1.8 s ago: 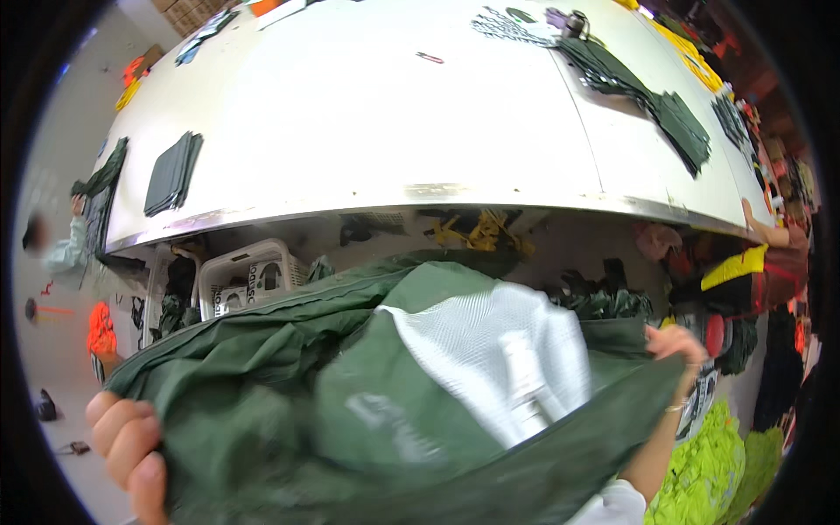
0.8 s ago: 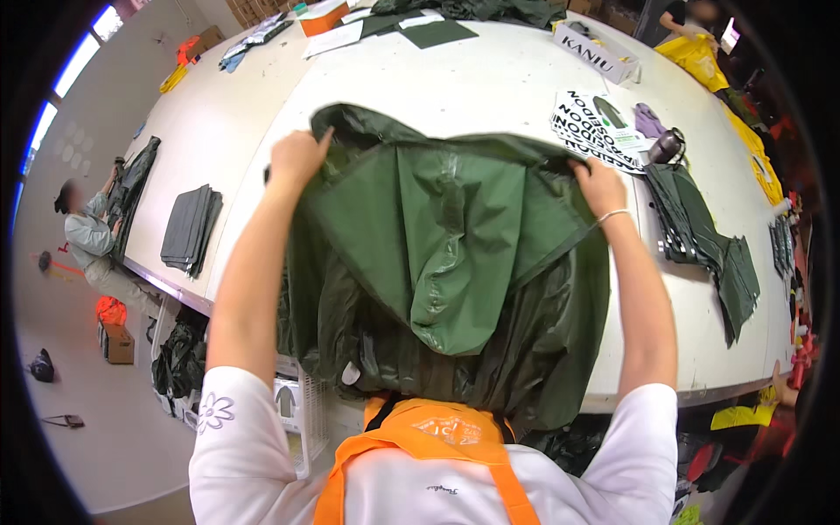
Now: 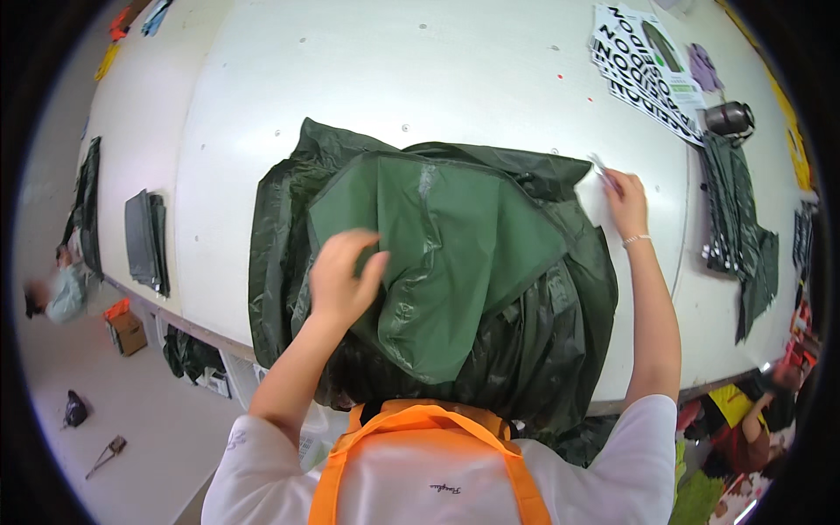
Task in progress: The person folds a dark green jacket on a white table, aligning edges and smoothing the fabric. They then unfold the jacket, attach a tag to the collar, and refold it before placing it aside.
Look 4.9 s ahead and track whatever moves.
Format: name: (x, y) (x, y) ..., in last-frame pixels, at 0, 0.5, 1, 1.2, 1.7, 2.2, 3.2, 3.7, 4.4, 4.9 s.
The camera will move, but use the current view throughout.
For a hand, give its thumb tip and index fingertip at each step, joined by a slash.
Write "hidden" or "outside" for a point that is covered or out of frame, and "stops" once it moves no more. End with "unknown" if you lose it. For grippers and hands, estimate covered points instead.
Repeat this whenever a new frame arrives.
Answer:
dark green hooded jacket: (433, 276) (423, 288) (392, 315) (388, 316) (394, 311) (410, 305) (407, 298) (418, 292) (387, 299) (355, 308)
pink thread snips: (605, 175) (652, 243) (652, 243) (652, 243) (652, 243) (652, 243) (652, 243) (652, 243) (597, 156) (308, 171)
left hand: (381, 259)/(374, 247) (409, 354)/(401, 352) (411, 357)/(422, 355) (426, 354)/(428, 355) (426, 396)/(437, 382) (318, 286)/(309, 277) (393, 357)/(388, 357) (296, 195)/(305, 200) (294, 182)/(301, 178) (318, 186)/(310, 151)
right hand: (609, 189)/(608, 174) (549, 310)/(540, 317) (514, 319)/(518, 325) (488, 332)/(498, 323) (422, 325)/(428, 318) (539, 321)/(537, 313) (565, 244)/(575, 254) (415, 340)/(420, 311) (589, 146)/(590, 151) (311, 171)/(320, 175)

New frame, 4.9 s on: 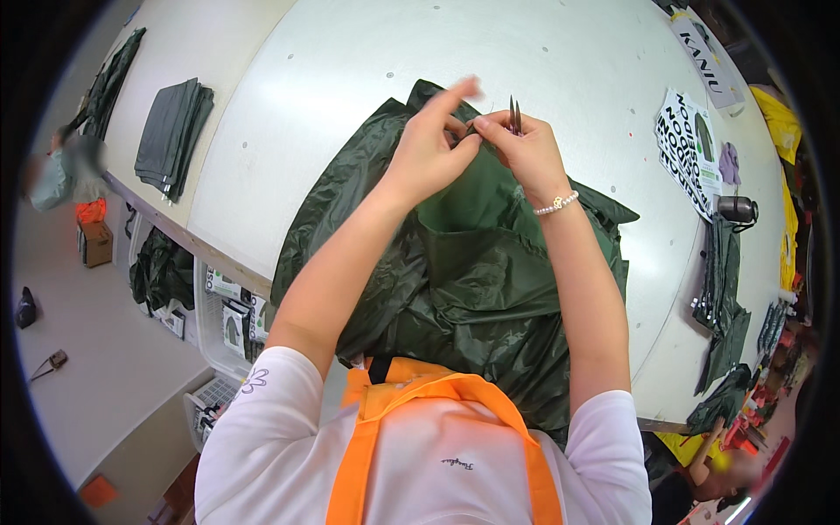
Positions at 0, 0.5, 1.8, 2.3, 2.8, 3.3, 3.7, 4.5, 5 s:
dark green hooded jacket: (459, 256) (455, 258) (482, 262) (464, 281) (467, 284) (474, 270) (482, 276) (486, 270) (483, 268)
pink thread snips: (514, 119) (522, 136) (604, 184) (628, 266) (637, 323) stops
left hand: (478, 135)/(479, 104) (471, 135)/(465, 130) (383, 108)/(361, 82) (395, 196)/(367, 162) (399, 174)/(395, 162) (494, 249)/(510, 237) (508, 222)/(504, 239) (500, 239)/(500, 223) (499, 221)/(503, 204)
right hand: (480, 120)/(477, 127) (517, 123)/(511, 132) (604, 193)/(607, 195) (621, 306)/(614, 312) (592, 272)/(594, 268) (488, 287)/(498, 260) (490, 274)/(500, 266) (504, 241)/(508, 240) (510, 228)/(512, 228)

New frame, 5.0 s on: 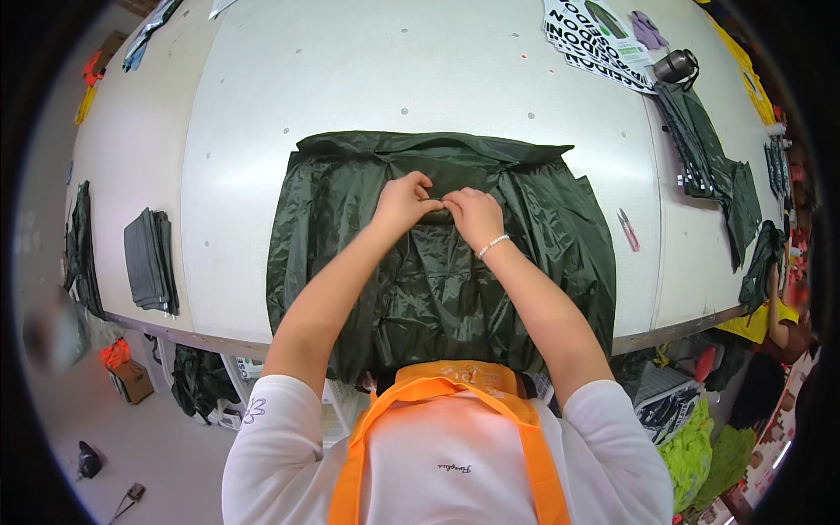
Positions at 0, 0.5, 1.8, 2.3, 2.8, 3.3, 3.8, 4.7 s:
dark green hooded jacket: (440, 252) (443, 252) (439, 248) (436, 237) (440, 239) (451, 239) (428, 233) (451, 245)
left hand: (432, 204)/(428, 187) (431, 220)/(440, 203) (420, 143)/(414, 135) (435, 160)/(444, 144) (489, 170)/(486, 139) (502, 159)/(489, 140) (476, 125)/(471, 129) (330, 160)/(327, 152)
right hand: (445, 204)/(448, 203) (504, 160)/(502, 156) (453, 184)/(452, 173) (458, 135)/(464, 131) (512, 145)/(509, 133) (513, 141)/(513, 136) (527, 134)/(529, 131) (631, 219)/(636, 218)

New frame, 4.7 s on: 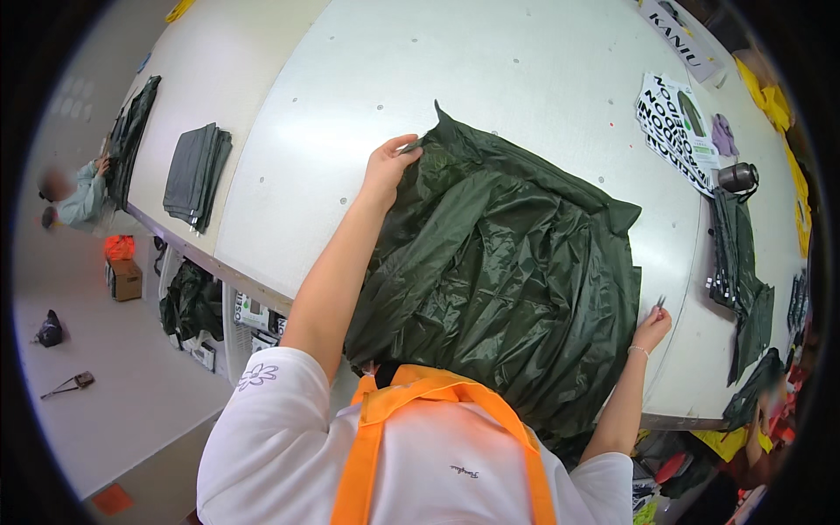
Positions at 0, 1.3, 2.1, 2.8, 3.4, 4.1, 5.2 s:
dark green hooded jacket: (496, 269) (453, 350) (451, 368) (447, 374) (446, 373) (438, 369) (426, 377)
pink thread snips: (659, 307) (463, 333) (449, 375) (401, 370) (419, 384) (440, 352) (413, 345)
left hand: (418, 150)/(417, 142) (483, 231)/(482, 217) (481, 263)/(486, 255) (483, 270)/(485, 273) (487, 258)/(486, 241) (475, 237)/(484, 231) (443, 231)/(451, 231)
right hand: (654, 304)/(659, 305) (527, 253)/(545, 235) (539, 283)/(554, 274) (528, 289)/(540, 284) (535, 272)/(543, 243) (501, 233)/(515, 220) (469, 252)/(492, 234)

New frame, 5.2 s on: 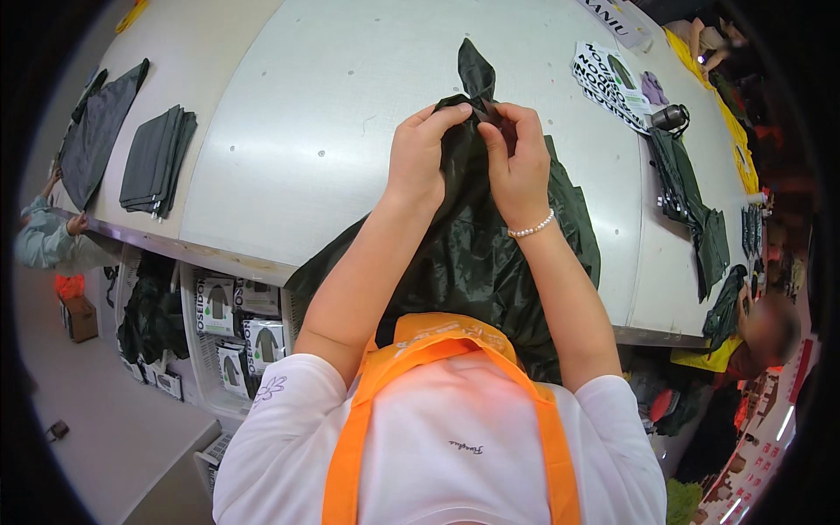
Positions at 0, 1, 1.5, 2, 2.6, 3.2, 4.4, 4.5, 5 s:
dark green hooded jacket: (462, 243) (472, 244) (477, 245) (504, 220) (526, 223) (510, 220) (566, 204) stops
pink thread snips: (496, 118) (514, 117) (508, 116) (530, 165) (570, 181) (585, 174) (607, 169) stops
left hand: (461, 108)/(467, 108) (469, 111)/(477, 111) (480, 117)/(483, 108) (410, 91)/(386, 66) (536, 205)/(531, 179) (543, 177)/(547, 154) (586, 146)/(583, 153) stops
right hand: (481, 125)/(496, 112) (494, 118)/(511, 108) (500, 119)/(513, 111) (527, 168)/(535, 160) (562, 180)/(567, 176) (576, 169)/(572, 170) (596, 160)/(597, 157) (597, 158)/(599, 155) (604, 168)/(602, 164)

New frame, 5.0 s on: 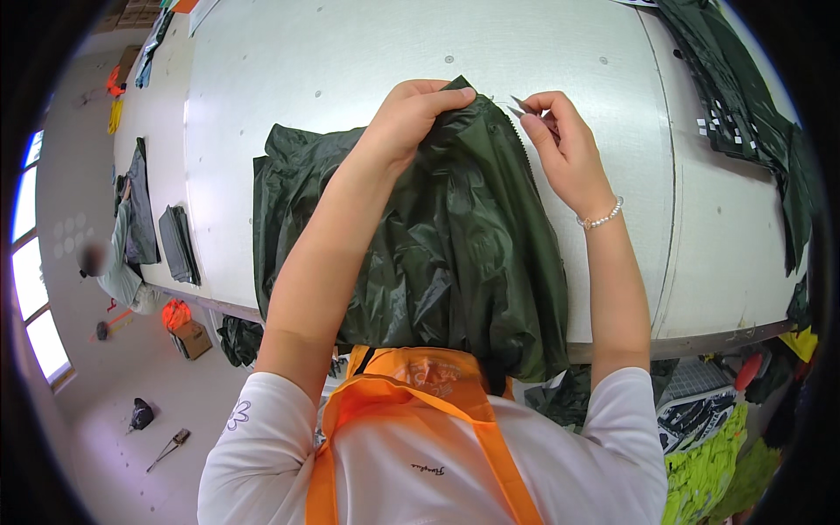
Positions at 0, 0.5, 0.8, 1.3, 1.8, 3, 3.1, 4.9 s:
dark green hooded jacket: (423, 236) (424, 237) (421, 237) (424, 237) (423, 237) (416, 239) (414, 238) outside
pink thread snips: (533, 113) (533, 101) (540, 97) (552, 91) (570, 76) (654, 123) (665, 136) hidden
left hand: (469, 92)/(474, 106) (470, 92)/(474, 106) (468, 93)/(471, 107) (463, 91)/(469, 106) (463, 93)/(471, 106) (441, 106)/(444, 112) (435, 110)/(437, 111) outside
right hand: (521, 118)/(525, 108) (505, 92)/(507, 86) (545, 88)/(539, 85) (526, 94)/(536, 76) (539, 78)/(538, 79) (642, 119)/(655, 115) (654, 135)/(668, 131) unknown

